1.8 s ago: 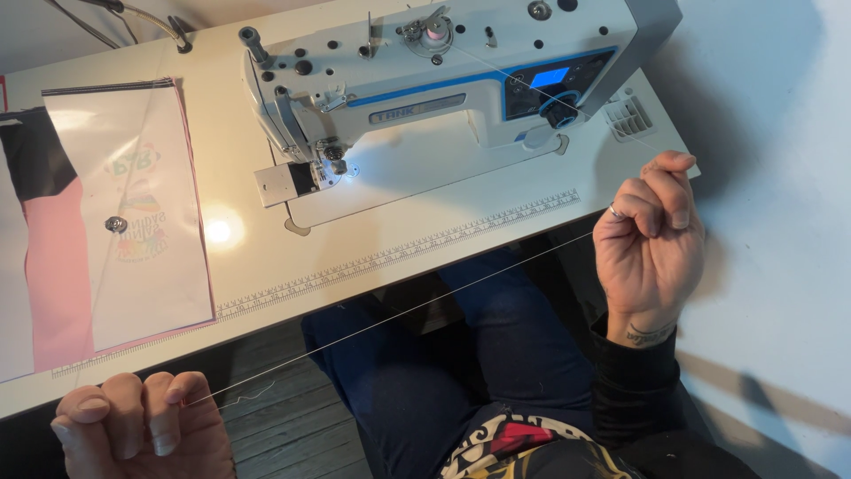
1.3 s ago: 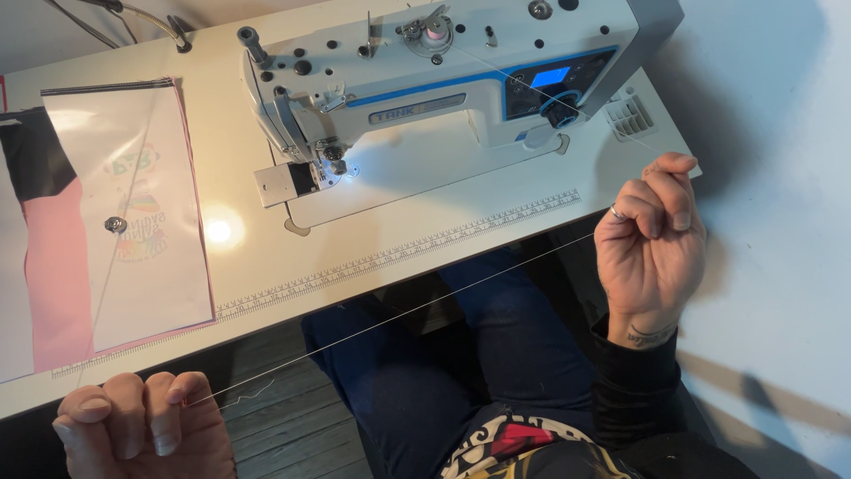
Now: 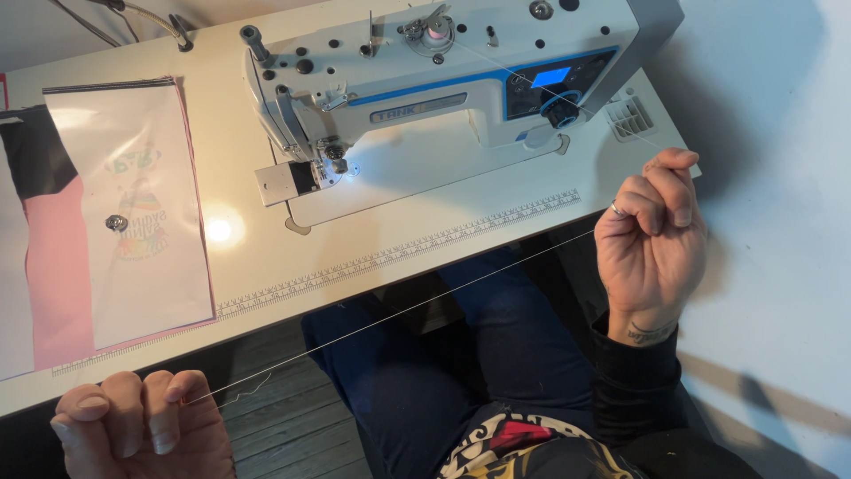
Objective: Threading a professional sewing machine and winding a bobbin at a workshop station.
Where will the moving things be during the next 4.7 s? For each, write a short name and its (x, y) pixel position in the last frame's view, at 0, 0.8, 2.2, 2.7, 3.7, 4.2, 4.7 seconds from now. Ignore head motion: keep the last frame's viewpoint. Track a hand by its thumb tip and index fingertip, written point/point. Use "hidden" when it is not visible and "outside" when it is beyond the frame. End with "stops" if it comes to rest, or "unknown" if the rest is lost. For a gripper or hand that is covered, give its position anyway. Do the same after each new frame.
small metal bobbin: (437, 29) (437, 29) (437, 29) (437, 29) (442, 17) (444, 10) hidden
pale sewing thread: (406, 310) (386, 333) (439, 324) (560, 290) (554, 89) (557, 82) (562, 84)
left hand: (57, 416)/(117, 425) (59, 439)/(115, 447) (336, 468)/(333, 413) (359, 409)/(337, 354) (435, 36)/outside (450, 13)/(445, 8) outside
right hand: (682, 163)/(692, 172) (616, 186)/(587, 196) (524, 210)/(486, 180) (644, 221)/(622, 201) (525, 131)/(513, 155) (536, 126)/(521, 154) (543, 124)/(526, 150)

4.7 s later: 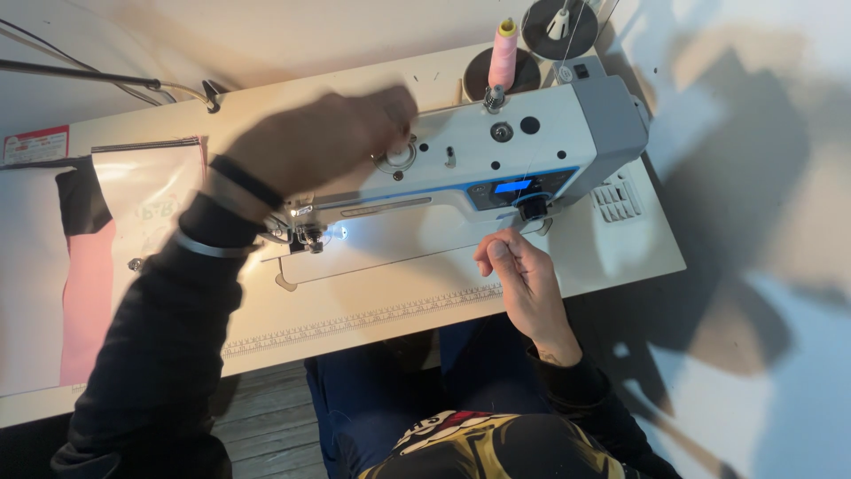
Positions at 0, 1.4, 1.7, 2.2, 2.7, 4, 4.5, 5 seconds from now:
metal bobbin case: (136, 263) (136, 263) (136, 263) (136, 263) (136, 263) (136, 263) (113, 297) (88, 333)
pale sewing thread: (516, 206) hidden hidden hidden (447, 265) hidden hidden hidden
left hand: (393, 128)/(388, 110) (272, 315)/(263, 311) (236, 315)/(233, 311) (358, 341)/(325, 295) (383, 300)/(393, 322) outside (136, 301)/(130, 276) (83, 348)/(76, 331)
right hand: (493, 245)/(481, 262) (486, 290)/(486, 311) (477, 296)/(474, 322) (482, 308)/(478, 331) (459, 270)/(453, 298) unknown

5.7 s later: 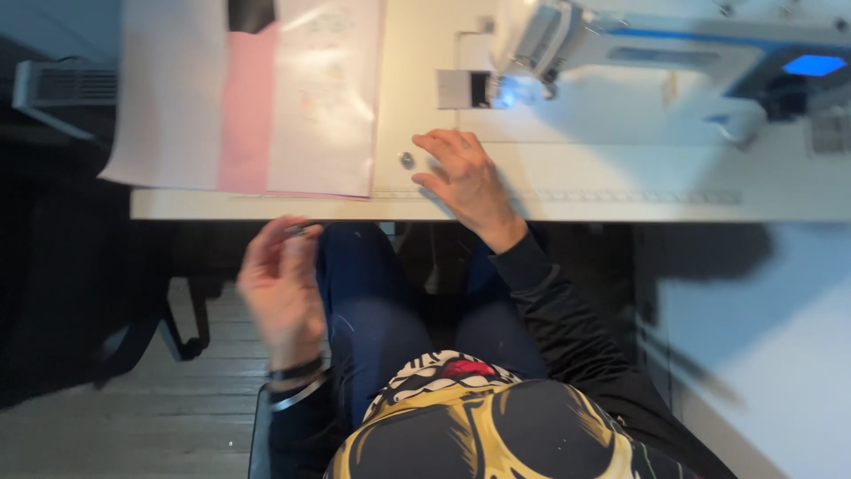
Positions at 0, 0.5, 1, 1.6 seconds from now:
small metal bobbin: (407, 160) (426, 185) (429, 188) (436, 194)
metal bobbin case: (296, 229) (397, 196) (422, 186) (430, 192)
left hand: (297, 240)/(284, 219) (395, 207)/(370, 183) (421, 195)/(397, 176) (424, 201)/(411, 176)
right hand: (422, 174)/(422, 140) (431, 181)/(426, 171) (440, 176)/(431, 179) (452, 186)/(441, 191)

